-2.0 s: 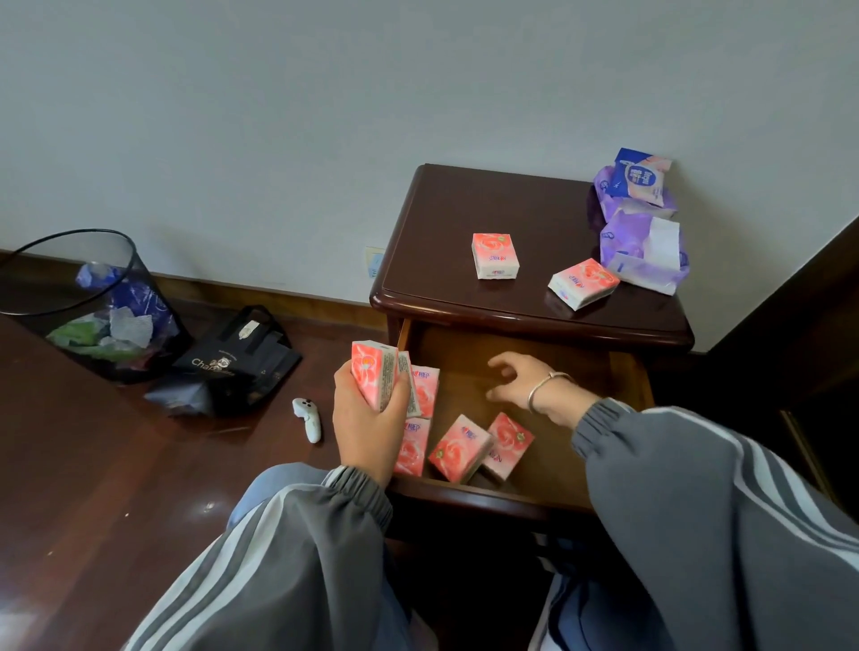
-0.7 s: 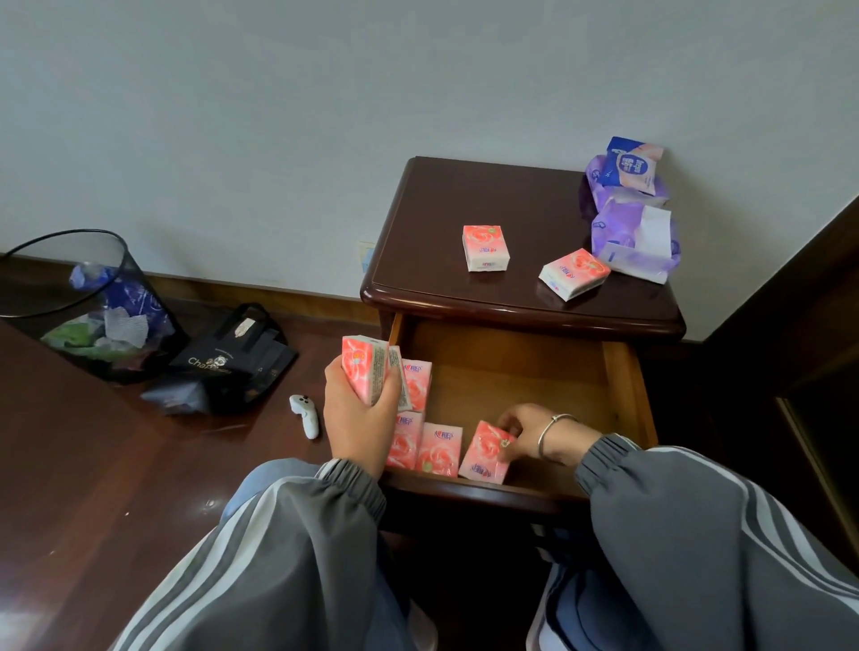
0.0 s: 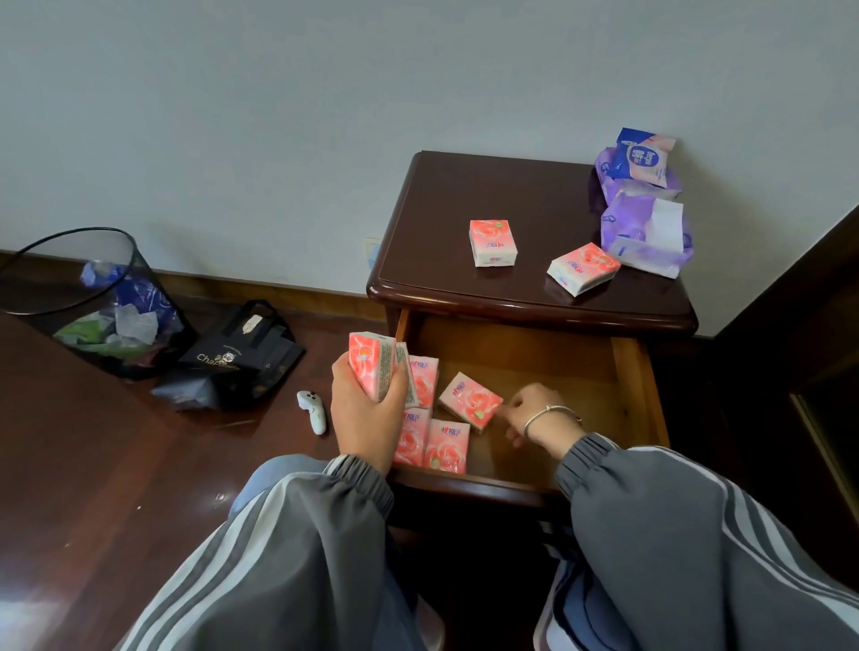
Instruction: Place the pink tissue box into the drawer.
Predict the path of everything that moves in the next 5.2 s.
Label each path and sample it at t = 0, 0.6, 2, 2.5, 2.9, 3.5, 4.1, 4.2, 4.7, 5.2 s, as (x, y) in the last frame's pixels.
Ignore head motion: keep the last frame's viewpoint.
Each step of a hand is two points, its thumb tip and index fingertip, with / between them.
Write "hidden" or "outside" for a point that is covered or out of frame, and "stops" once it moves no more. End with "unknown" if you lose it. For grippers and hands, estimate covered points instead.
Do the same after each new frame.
pink pocket tissue pack: (471, 400) (475, 383) (468, 393) (468, 393) (468, 393) (468, 393) (468, 393) (468, 393) (468, 393) hidden
pink pocket tissue pack: (372, 364) (373, 364) (468, 405) (461, 401) (469, 411) (467, 446) (473, 442) (472, 440) (464, 435) (463, 433)
pink pocket tissue pack: (404, 372) (405, 372) (525, 392) (537, 389) (534, 392) (517, 394) (486, 386) (480, 394) (469, 391) (460, 385)
left hand: (401, 364)/(369, 353) (401, 364)/(368, 353) (487, 402)/(431, 391) (466, 386)/(433, 380) (475, 375)/(437, 382) (436, 407)/(412, 405) (467, 448)/(449, 434) (470, 448)/(451, 427) (485, 436)/(450, 424) (463, 441)/(447, 442)
right hand: (495, 407)/(504, 424) (471, 386)/(492, 375) (533, 401)/(535, 392) (541, 395)/(548, 389) (542, 397)/(545, 390) (527, 404)/(524, 395) (508, 362)/(489, 364) (497, 362)/(478, 371) (462, 376)/(473, 356) (466, 358)/(480, 339)

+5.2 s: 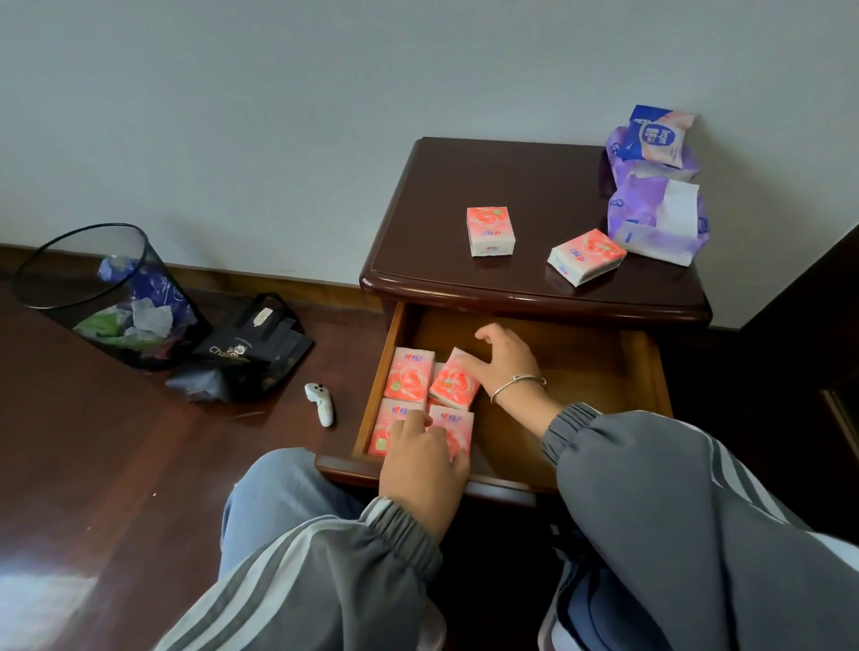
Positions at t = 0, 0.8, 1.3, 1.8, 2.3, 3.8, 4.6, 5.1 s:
pink pocket tissue pack: (490, 230) (490, 230) (490, 230) (490, 230) (490, 230) (527, 429) (486, 449) (486, 449)
pink pocket tissue pack: (587, 256) (587, 256) (587, 256) (587, 256) (575, 255) (605, 359) (501, 380) (488, 397)
left hand: (454, 438)/(440, 439) (361, 407)/(374, 404) (359, 418)/(377, 402) (368, 383)/(372, 382) (443, 262)/(471, 211) (548, 445)/(520, 402) (390, 401)/(384, 391) (387, 395)/(379, 378)
right hand: (462, 352)/(477, 333) (452, 382)/(447, 397) (452, 381)/(444, 400) (585, 336)/(576, 318) (572, 285)/(565, 241) (602, 384)/(615, 327) (478, 392)/(513, 366) (490, 385)/(487, 383)

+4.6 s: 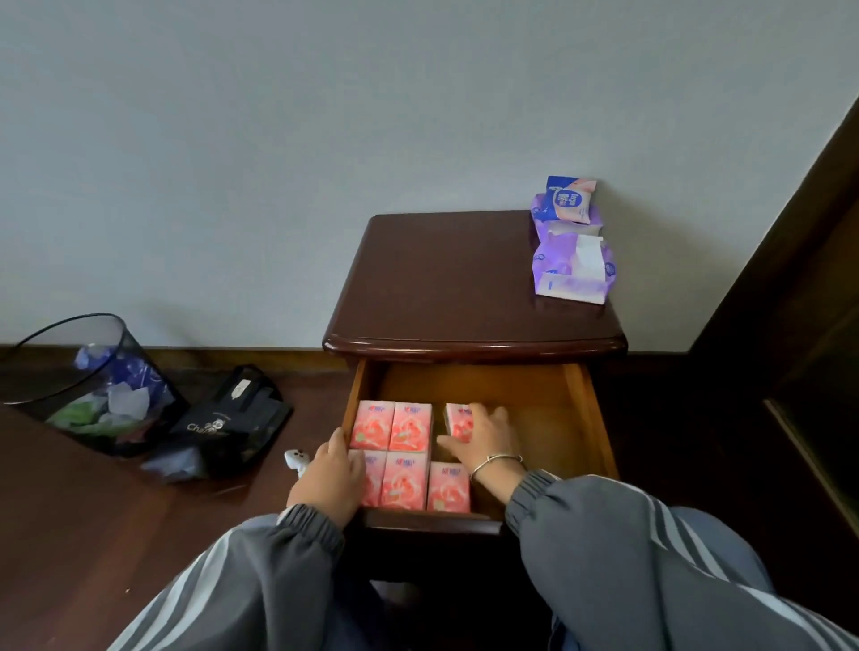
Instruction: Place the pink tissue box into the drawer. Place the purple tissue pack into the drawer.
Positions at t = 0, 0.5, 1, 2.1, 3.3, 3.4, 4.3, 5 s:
pink pocket tissue pack: (459, 421) (448, 439) stops
blue and pink wet wipes pack: (568, 199) (568, 199) (568, 199) (568, 199) (507, 186) (480, 205) (518, 460) (509, 459)
purple tissue pack with white tissue sticking out: (573, 267) (573, 267) (573, 267) (601, 274) (606, 272) (608, 273) (599, 413) (595, 412)
left hand: (354, 453)/(351, 445) (351, 447)/(345, 433) (345, 408)/(336, 386) (543, 212)/(528, 215) (484, 187)/(487, 199) (452, 208)/(467, 212) (497, 468)/(504, 435) (525, 491)/(523, 474)
right hand: (436, 435)/(469, 407) (446, 427)/(446, 426) (544, 365)/(545, 347) (577, 309)/(592, 300) (585, 308)/(596, 305) (585, 305)/(596, 307) (605, 446)/(617, 446) (596, 448)/(608, 435)

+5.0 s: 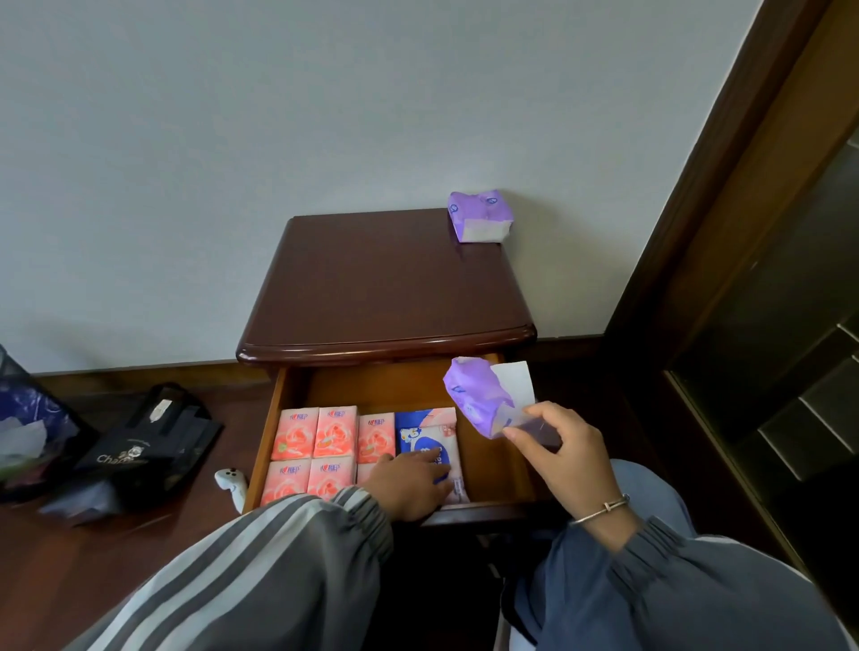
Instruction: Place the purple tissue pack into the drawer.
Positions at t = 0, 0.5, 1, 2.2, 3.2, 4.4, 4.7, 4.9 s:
pink pocket tissue pack: (336, 432) (336, 432) (336, 432) (336, 432) (358, 427) (334, 430) stops
pink pocket tissue pack: (376, 438) (376, 438) (376, 438) (374, 431) (371, 481) stops
blue and pink wet wipes pack: (431, 451) (416, 434) (393, 469) stops
purple tissue pack with white tissue sticking out: (491, 397) (477, 431) (465, 433) (362, 450) (362, 450) (362, 450) (362, 450) (415, 450)
left hand: (450, 479)/(450, 464) (437, 469)/(439, 456) (418, 460)/(427, 441) (271, 452)/(272, 456) stops
right hand: (505, 431)/(516, 417) (480, 460)/(487, 456) (472, 444)/(481, 441) (375, 421)/(382, 407) (357, 423)/(365, 405) (346, 431)/(353, 457) (402, 385)/(394, 391) (440, 454)/(444, 416)

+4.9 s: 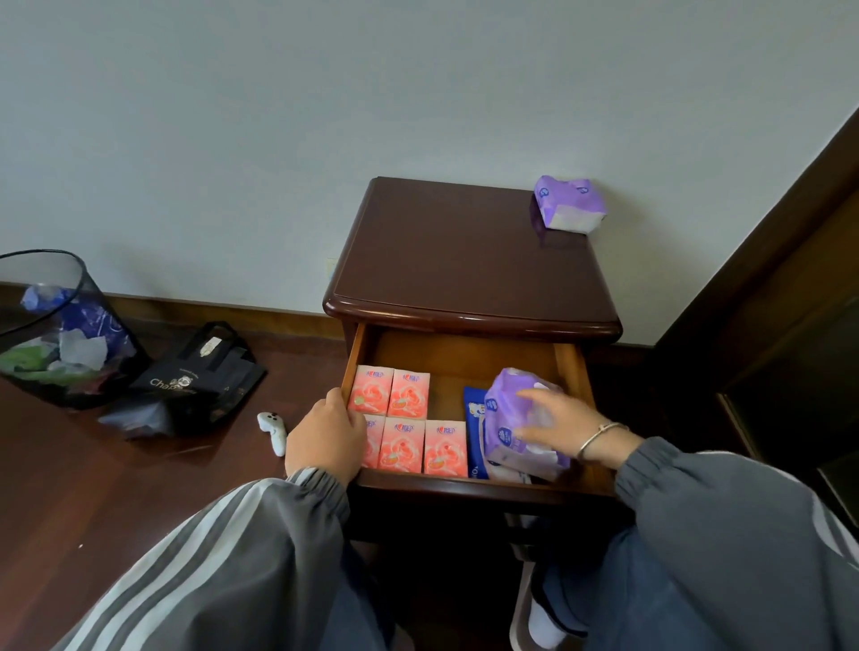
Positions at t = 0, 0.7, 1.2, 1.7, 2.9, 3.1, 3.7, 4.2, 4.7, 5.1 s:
blue and pink wet wipes pack: (476, 434) (476, 434) (502, 428) (509, 432) (495, 410) (523, 409) (504, 441) stops
purple tissue pack with white tissue sticking out: (525, 424) (536, 380) (544, 369) (546, 369) (472, 440) stops
purple tissue pack: (569, 204) (569, 204) (569, 204) (569, 204) (569, 204) (569, 204) (569, 204) (569, 204) (561, 206) (559, 269)
left hand: (347, 404)/(343, 406) (348, 405)/(344, 404) (517, 452)/(516, 427) (505, 419)/(478, 397) (499, 388)/(481, 383) (500, 377)/(484, 366) (384, 355)/(350, 320) (442, 263)/(429, 242) (443, 263)/(431, 242) (417, 278)/(422, 269)
right hand: (513, 434)/(517, 398) (542, 395)/(541, 394) (569, 390)/(563, 388) (573, 391)/(567, 388) (517, 404)/(512, 415) (525, 416)/(527, 413) (548, 386)/(555, 364) (555, 251)/(563, 230) (562, 222)/(560, 221) (593, 288)/(594, 288)

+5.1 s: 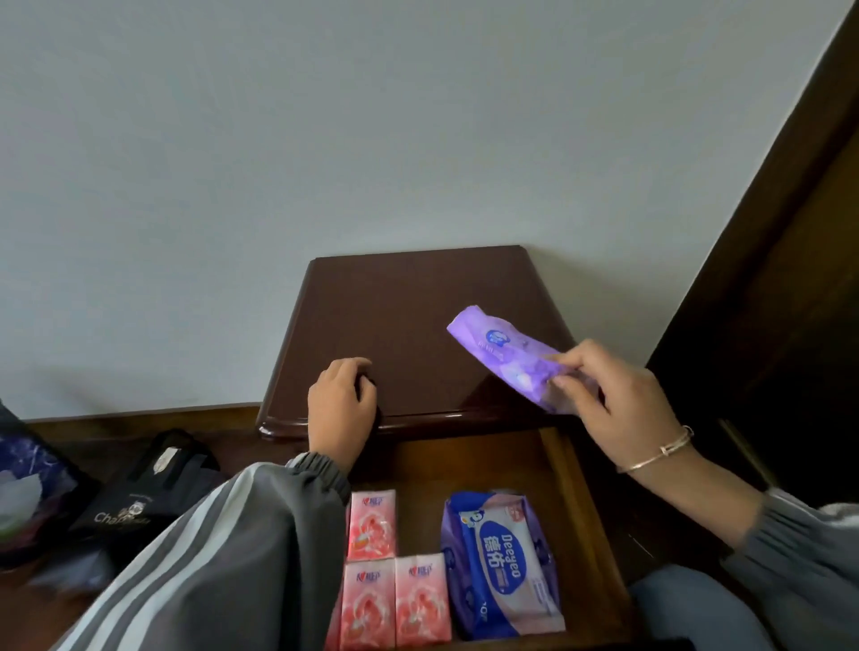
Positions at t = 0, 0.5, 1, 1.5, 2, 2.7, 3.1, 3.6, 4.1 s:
purple tissue pack: (517, 357) (516, 557) (509, 562) (504, 539) (431, 481) (426, 462) stops
left hand: (363, 380)/(369, 367) (302, 524)/(303, 502) (349, 622)/(324, 555) (364, 634)/(334, 558) (366, 638)/(333, 558) (366, 641)/(336, 561) stops
right hand: (560, 379)/(561, 376) (487, 600)/(509, 579) (523, 623)/(503, 557) (526, 560)/(531, 568) (455, 482)/(452, 480) (447, 477)/(435, 468) (470, 455)/(475, 439) (470, 486)/(480, 458) (484, 535)/(491, 510)

